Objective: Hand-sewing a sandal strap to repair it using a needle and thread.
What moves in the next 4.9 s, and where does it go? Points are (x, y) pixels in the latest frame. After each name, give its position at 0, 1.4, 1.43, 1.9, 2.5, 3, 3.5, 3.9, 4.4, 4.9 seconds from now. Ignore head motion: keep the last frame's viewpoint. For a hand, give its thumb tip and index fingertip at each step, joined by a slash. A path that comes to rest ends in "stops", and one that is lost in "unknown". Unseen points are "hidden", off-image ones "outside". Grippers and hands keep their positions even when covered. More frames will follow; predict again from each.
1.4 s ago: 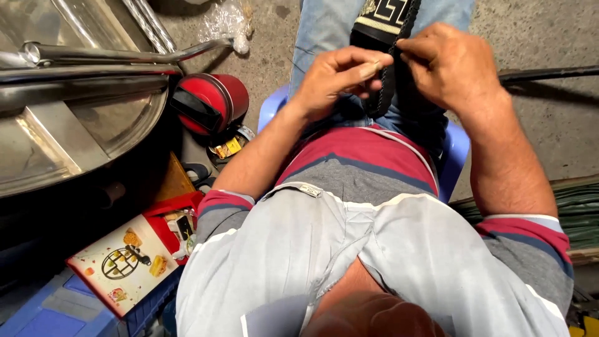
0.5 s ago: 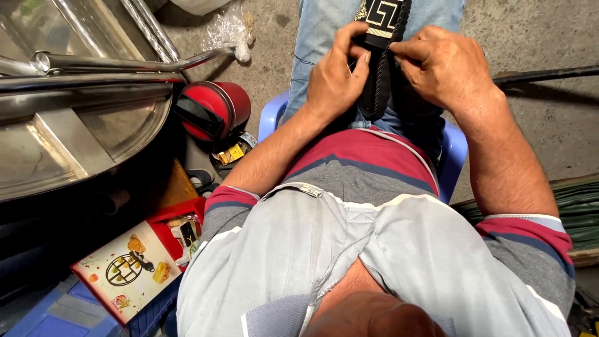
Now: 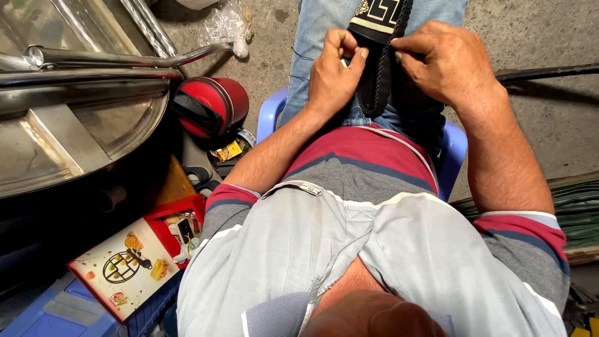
brass-handled sewing awl: hidden (442, 47) (442, 48) (414, 59) outside (435, 46) (430, 50) hidden hidden hidden
thin black thread: hidden (403, 49) (404, 49) (378, 64) (391, 54) (401, 46) (394, 49) (317, 49) (312, 52) (307, 54)
left hand: (363, 53)/(352, 48) (381, 54)/(364, 34) (383, 52)/(364, 33) (365, 81)/(361, 55) (358, 62)/(363, 53) (340, 78)/(355, 71) (365, 54)/(373, 54) (276, 36)/(272, 41) (377, 62)/(370, 41) (385, 61)/(388, 39)
right hand: (400, 56)/(395, 42) (413, 50)/(416, 52) (414, 50)/(418, 54) (392, 60)/(381, 57) (553, 0)/outside (411, 43)/(412, 40) (405, 46)/(405, 44) (427, 49)/(419, 26) (418, 56)/(397, 39) (414, 57)/(404, 36)

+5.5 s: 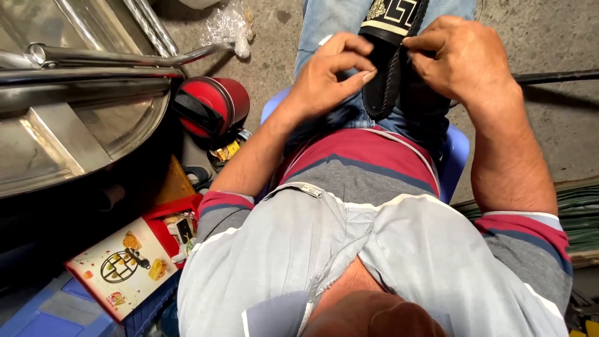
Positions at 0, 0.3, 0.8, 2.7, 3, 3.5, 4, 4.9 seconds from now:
thin black thread: (314, 52) (315, 50) (317, 48) (307, 47) (341, 46) (403, 44) hidden hidden
left hand: (370, 72)/(374, 70) (379, 57)/(384, 48) (381, 58)/(390, 41) (380, 66)/(378, 52) (362, 66)/(366, 52) (369, 76)/(383, 79) (373, 50)/(376, 55) (387, 57)/(386, 47)
right hand: (415, 50)/(409, 38) (416, 49)/(408, 36) (420, 55)/(406, 37) outside (493, 30)/(489, 27) (416, 50)/(414, 47) (419, 53)/(409, 47) (429, 58)/(409, 38)

